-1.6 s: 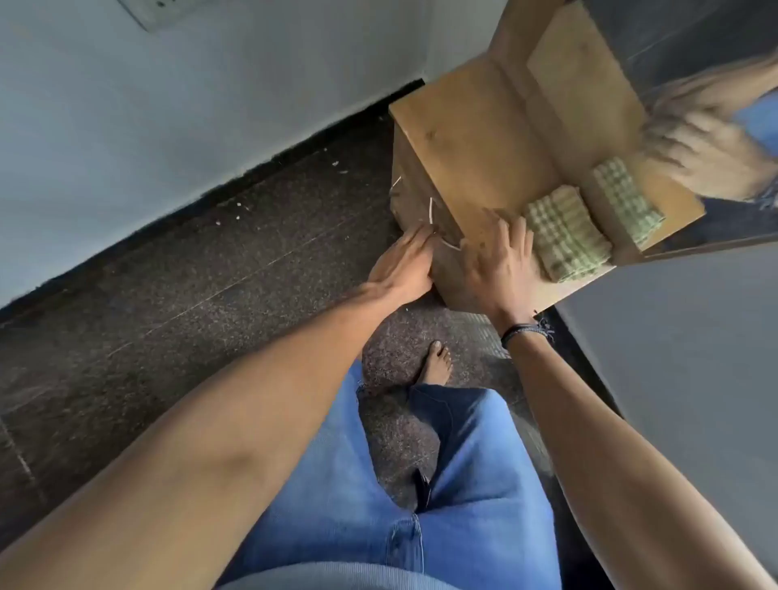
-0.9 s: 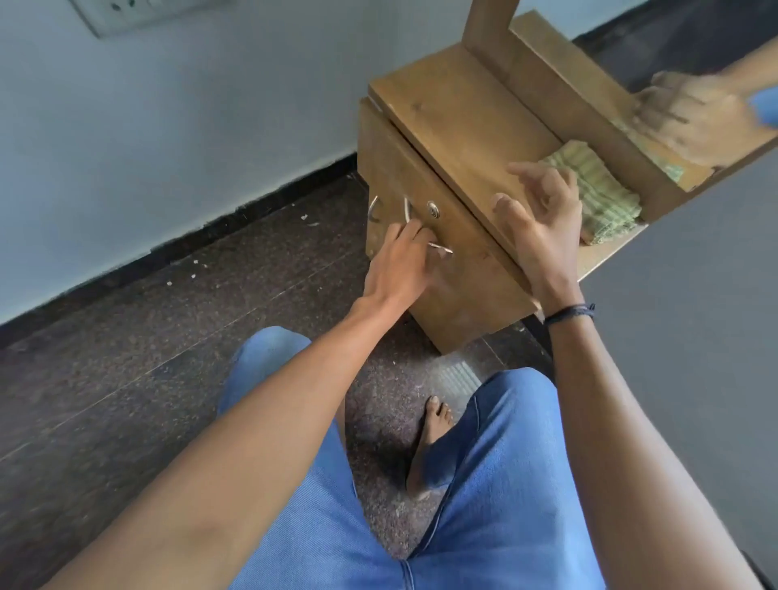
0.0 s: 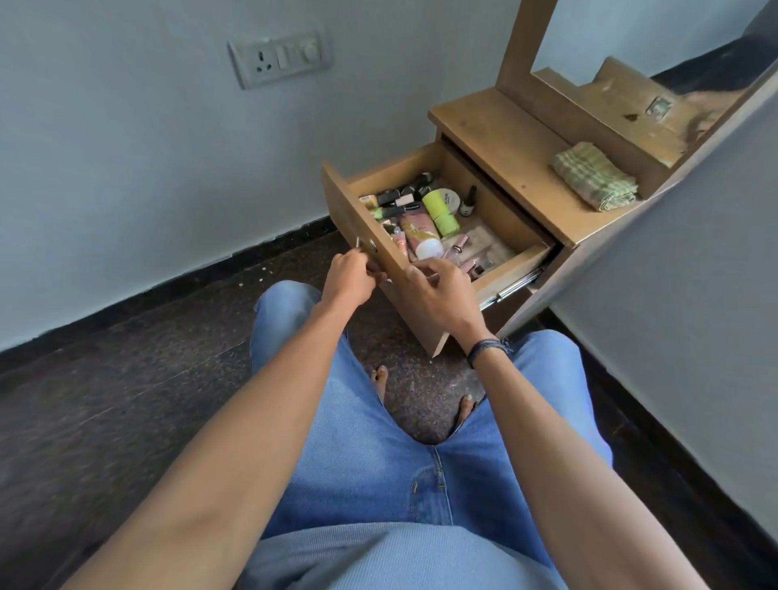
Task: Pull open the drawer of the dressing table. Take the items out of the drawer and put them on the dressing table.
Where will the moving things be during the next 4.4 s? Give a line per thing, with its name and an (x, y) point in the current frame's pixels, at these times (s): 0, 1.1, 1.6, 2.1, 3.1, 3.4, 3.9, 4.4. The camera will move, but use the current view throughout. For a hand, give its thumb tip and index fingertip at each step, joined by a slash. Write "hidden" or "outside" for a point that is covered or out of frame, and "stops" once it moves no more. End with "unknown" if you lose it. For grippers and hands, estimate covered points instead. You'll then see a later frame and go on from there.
clear plastic box: (481, 247) (481, 247) hidden hidden (476, 234) (472, 237) (474, 232) (488, 212)
left hand: (372, 273)/(376, 269) (364, 230)/(371, 228) (397, 223)/(400, 213) (423, 205)/(424, 190) (444, 245)/(443, 234) (436, 246)/(440, 236) (437, 239)/(442, 225) (446, 220)/(450, 203)
right hand: (414, 266)/(410, 268) (411, 266)/(412, 268) (458, 228)/(453, 231) (453, 227)/(452, 225) (488, 240)/(486, 235) (483, 239)/(481, 219) (479, 227)/(486, 196) (494, 197)/(497, 176)

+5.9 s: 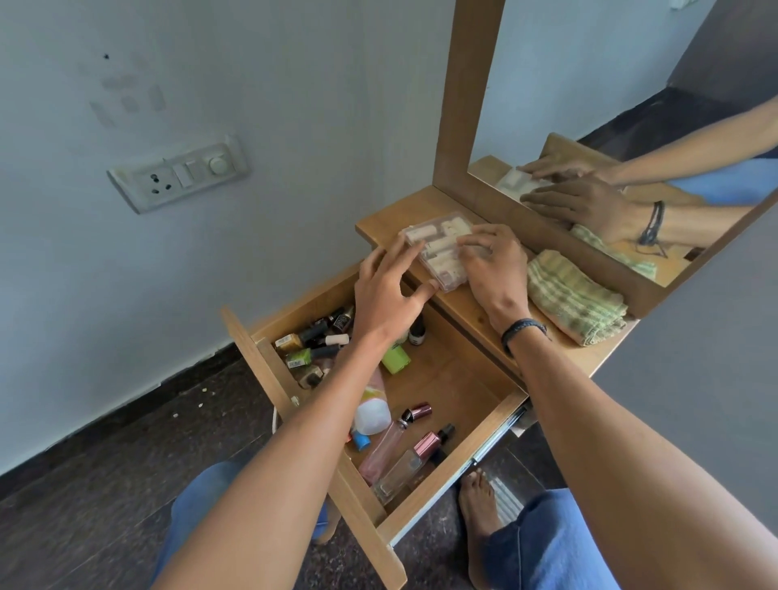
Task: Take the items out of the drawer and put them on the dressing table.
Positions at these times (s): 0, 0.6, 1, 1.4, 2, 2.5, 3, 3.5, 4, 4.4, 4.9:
clear plastic box: (442, 251) (443, 225) (446, 219) (443, 216) (440, 216) (435, 224) stops
pink tube with white cap: (371, 397) (371, 397) (371, 397) (371, 397) (371, 397) (371, 397) (364, 371) (372, 366) (400, 342) (463, 222) (465, 208)
left hand: (438, 280)/(420, 238) (433, 250)/(414, 216) (436, 242)/(415, 210) (436, 238)/(414, 210) (407, 261)/(371, 215) (342, 347)/(337, 312) (323, 341)/(335, 320) (318, 339)/(329, 321) (309, 316)/(322, 326) (343, 325)/(327, 316) (358, 335)/(335, 312)
right hand: (464, 247)/(455, 242) (462, 245)/(462, 229) (447, 242)/(462, 222) (449, 241)/(462, 224) (444, 242)/(460, 224) (454, 258)/(455, 236) (344, 414)/(368, 377) (358, 404)/(385, 371) (417, 365)/(427, 347) (491, 248)/(506, 226) (491, 229)/(506, 207)

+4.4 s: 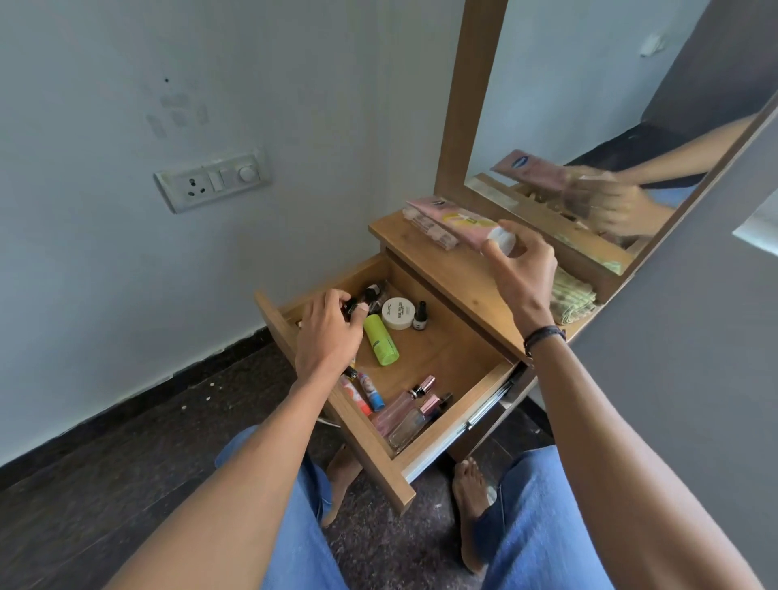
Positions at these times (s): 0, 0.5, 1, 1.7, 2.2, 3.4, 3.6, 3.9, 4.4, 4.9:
pink tube with white cap: (462, 224) (463, 214) (461, 211) (459, 210) (461, 212) (452, 213) (447, 201) (452, 212) (450, 204) (454, 203)
left hand: (361, 305)/(347, 298) (373, 314)/(353, 296) (374, 314)/(354, 295) (372, 316)/(353, 295) stops
right hand: (485, 240)/(497, 224) (485, 230)/(497, 212) (480, 229)/(501, 208) (474, 234)/(499, 212) (477, 236)/(497, 212) (424, 188)/(426, 164) (422, 192)/(432, 173) (466, 219)/(470, 202) (467, 237)/(462, 215) (472, 239)/(470, 218)

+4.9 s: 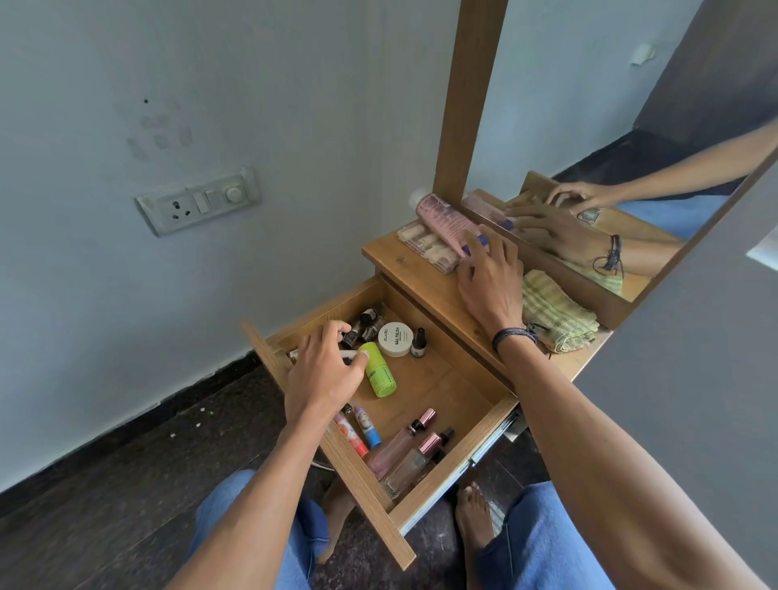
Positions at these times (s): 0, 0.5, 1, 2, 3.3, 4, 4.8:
lime green bottle: (378, 370) (378, 370) (376, 366) (409, 333) (461, 260) stops
left hand: (363, 350)/(347, 327) (358, 354)/(349, 331) (337, 357)/(347, 333) (340, 356)/(344, 333) (347, 353)/(345, 331) stops
right hand: (470, 262)/(468, 240) (445, 289)/(438, 279) (374, 388)/(387, 356) (416, 340)/(427, 324) (447, 282)/(474, 263) (418, 363)/(419, 355) (392, 346)/(389, 332)

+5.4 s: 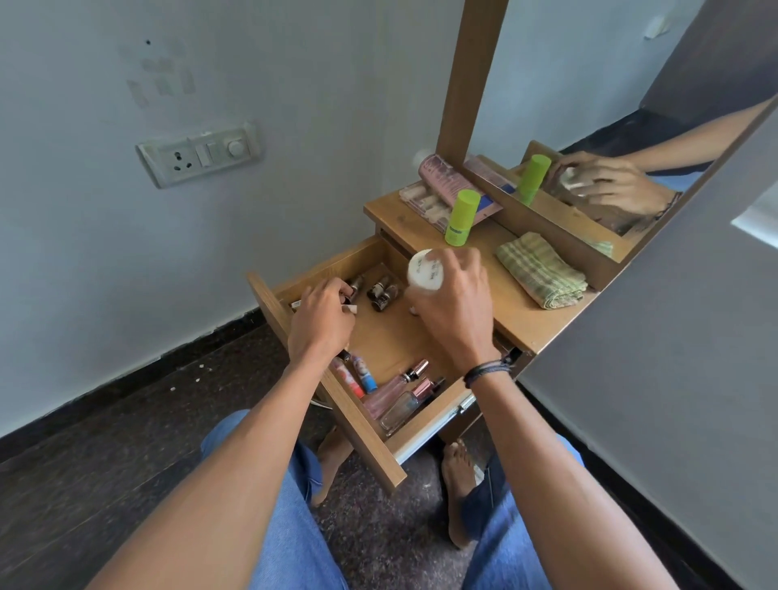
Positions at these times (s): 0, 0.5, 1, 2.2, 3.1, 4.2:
round white jar: (427, 271) (480, 249) (485, 234) (494, 225) stops
small black-capped dropper bottle: (416, 301) (416, 301) (416, 301) (415, 300) (450, 253) (480, 229)
left hand: (344, 307)/(349, 290) (342, 305)/(348, 292) (344, 305)/(347, 291) (347, 305)/(350, 293) (351, 307)/(351, 292) (388, 299)/(379, 276)
right hand: (413, 289)/(434, 260) (479, 264)/(484, 248) (501, 254)/(497, 238) (407, 299)/(419, 287) (447, 252)/(463, 234) (503, 222)/(505, 233)

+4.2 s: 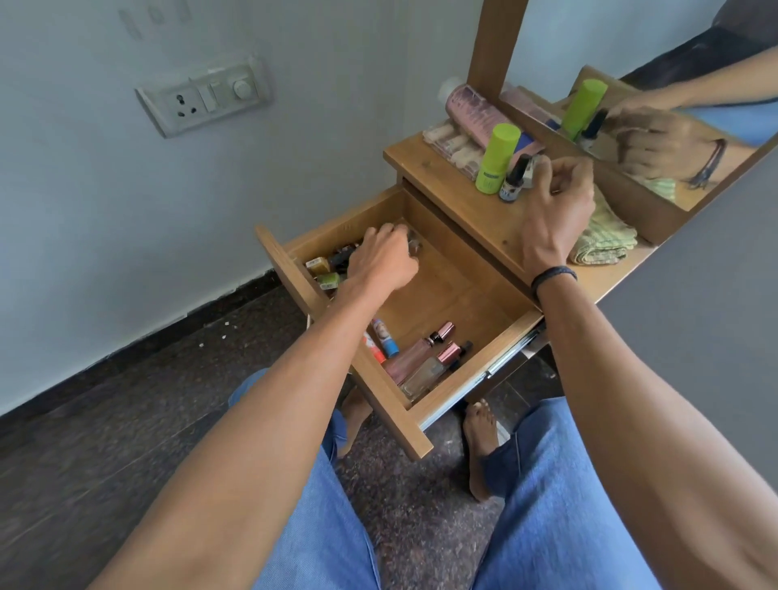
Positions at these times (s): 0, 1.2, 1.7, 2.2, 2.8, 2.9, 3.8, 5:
clear nail polish bottle with black cap: (406, 240) (429, 201) (450, 213) (448, 205) (466, 193) (473, 188) (488, 185) (486, 185)
clear nail polish bottle with black cap: (413, 247) (441, 210) (474, 217) (520, 173) (515, 173) (522, 170) (517, 187) (512, 186)
left hand: (411, 256)/(401, 230) (454, 220)/(443, 204) (469, 219)/(462, 205) (440, 210)/(448, 194) (460, 193)/(471, 170) (469, 189)/(480, 158) (490, 198)/(478, 167) (383, 247)/(386, 224)
right hand: (548, 163)/(549, 177) (487, 218)/(477, 189) (461, 228)/(471, 212) (510, 200)/(527, 178) (510, 201)/(518, 180) (512, 200)/(525, 181) (505, 201)/(518, 189) (516, 206)/(524, 194)

